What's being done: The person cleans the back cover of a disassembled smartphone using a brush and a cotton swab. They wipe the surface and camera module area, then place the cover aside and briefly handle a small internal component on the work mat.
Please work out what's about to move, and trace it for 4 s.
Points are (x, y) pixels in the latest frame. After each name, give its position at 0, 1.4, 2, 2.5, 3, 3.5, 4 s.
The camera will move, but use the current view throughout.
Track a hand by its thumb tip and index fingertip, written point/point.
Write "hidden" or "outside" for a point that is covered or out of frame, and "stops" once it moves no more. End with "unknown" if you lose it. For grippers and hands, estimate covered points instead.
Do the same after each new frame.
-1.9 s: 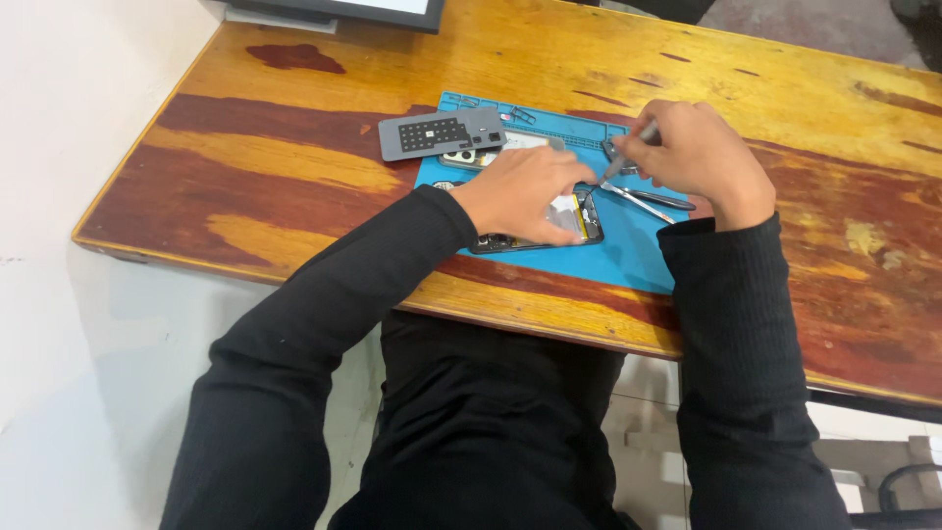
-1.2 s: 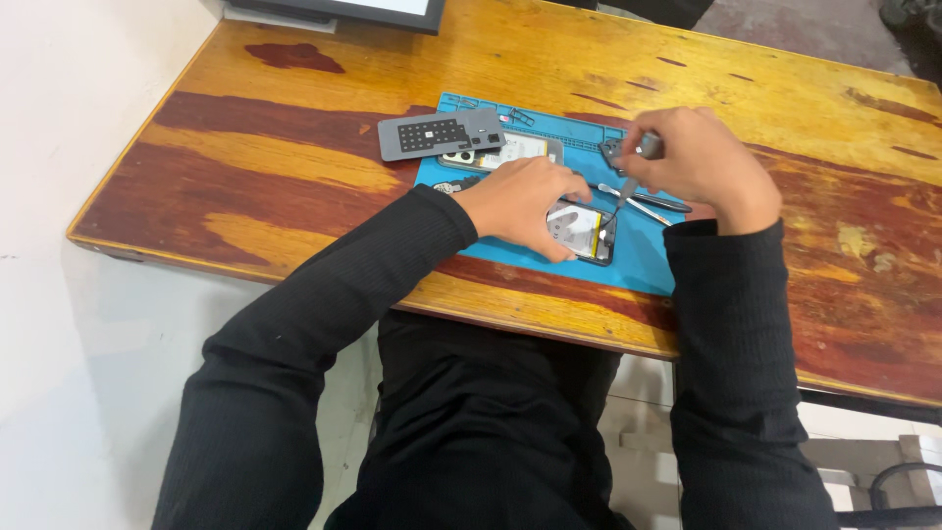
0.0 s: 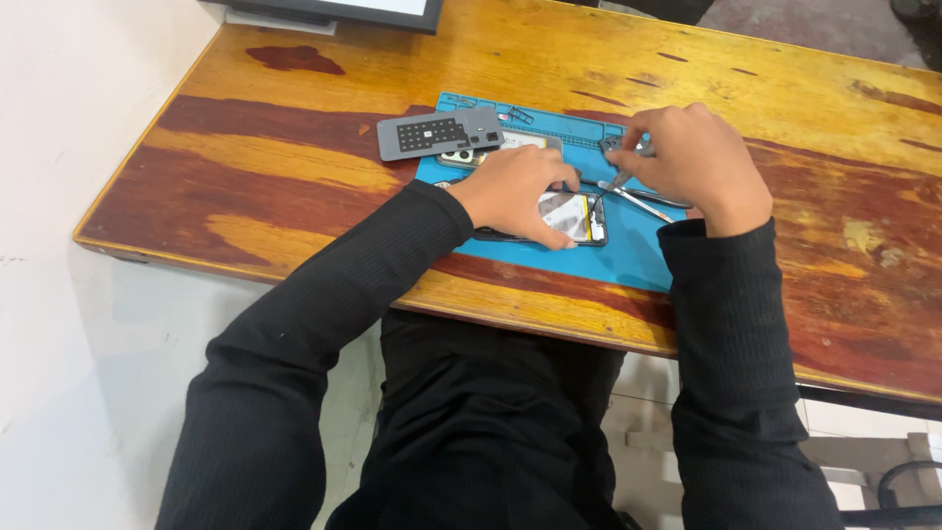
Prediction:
gray precision screwdriver: (626, 172) (622, 172) (603, 174) (603, 177) (602, 179) (623, 180) (622, 185)
left hand: (565, 248)/(568, 192) (575, 257)/(580, 192) (599, 221)/(593, 173) (602, 210)/(594, 180) (596, 209)/(590, 181) stops
right hand: (619, 157)/(633, 150) (604, 190)/(602, 153) (573, 137)/(586, 120) (603, 132)/(581, 90) (606, 140)/(582, 95) (629, 128)/(610, 123) (623, 132)/(608, 135)

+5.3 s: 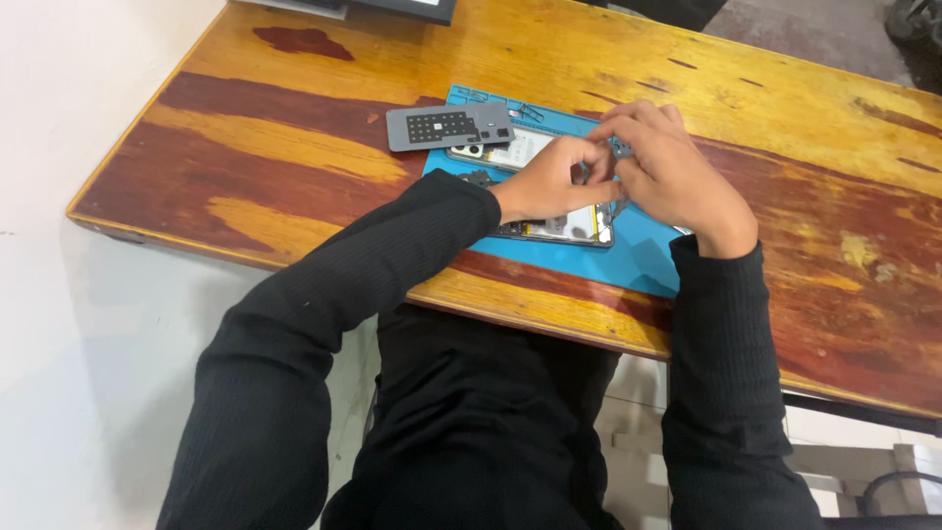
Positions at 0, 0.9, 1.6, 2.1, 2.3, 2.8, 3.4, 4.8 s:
gray precision screwdriver: (618, 174) (616, 178) (615, 181) (617, 196) (616, 199) (616, 199) (622, 199) (623, 207)
left hand: (623, 192)/(594, 187) (620, 201)/(597, 188) (619, 210)/(609, 186) (625, 218)/(607, 207) (622, 222)/(603, 213) (621, 221)/(602, 214) (625, 219)/(617, 213) (623, 235)/(613, 204)

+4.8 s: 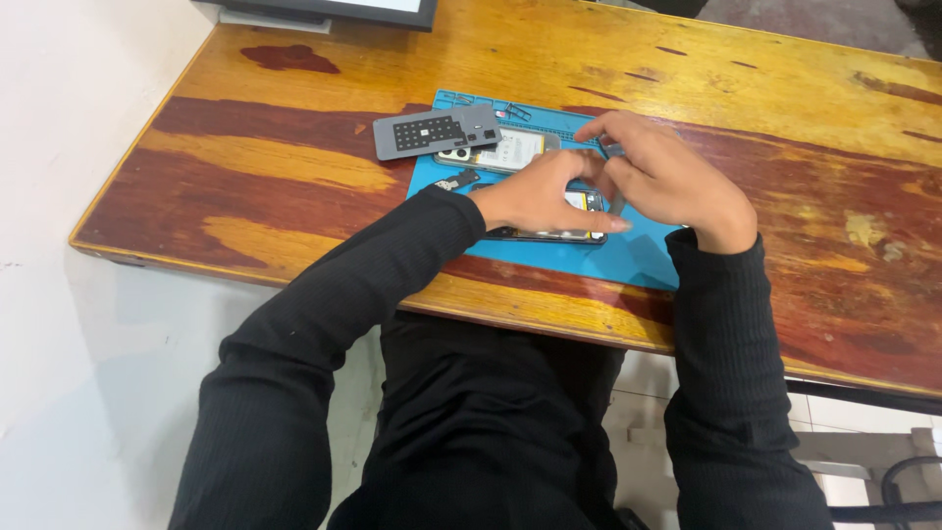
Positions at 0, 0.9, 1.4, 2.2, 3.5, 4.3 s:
opened black smartphone with exposed battery: (539, 221) (543, 216) (591, 237) stops
gray precision screwdriver: (614, 203) (632, 199) (614, 176) (574, 175) (570, 165) (568, 168)
left hand: (614, 231)/(604, 201) (544, 250)/(543, 184) (581, 254)/(589, 199) (567, 200)/(563, 187) (576, 180)/(580, 171) (575, 179)/(573, 152)
right hand: (620, 163)/(589, 135) (624, 144)/(599, 131) (628, 118)/(601, 115) (581, 128)/(564, 126) (575, 126)/(571, 112) (565, 142)/(585, 141)

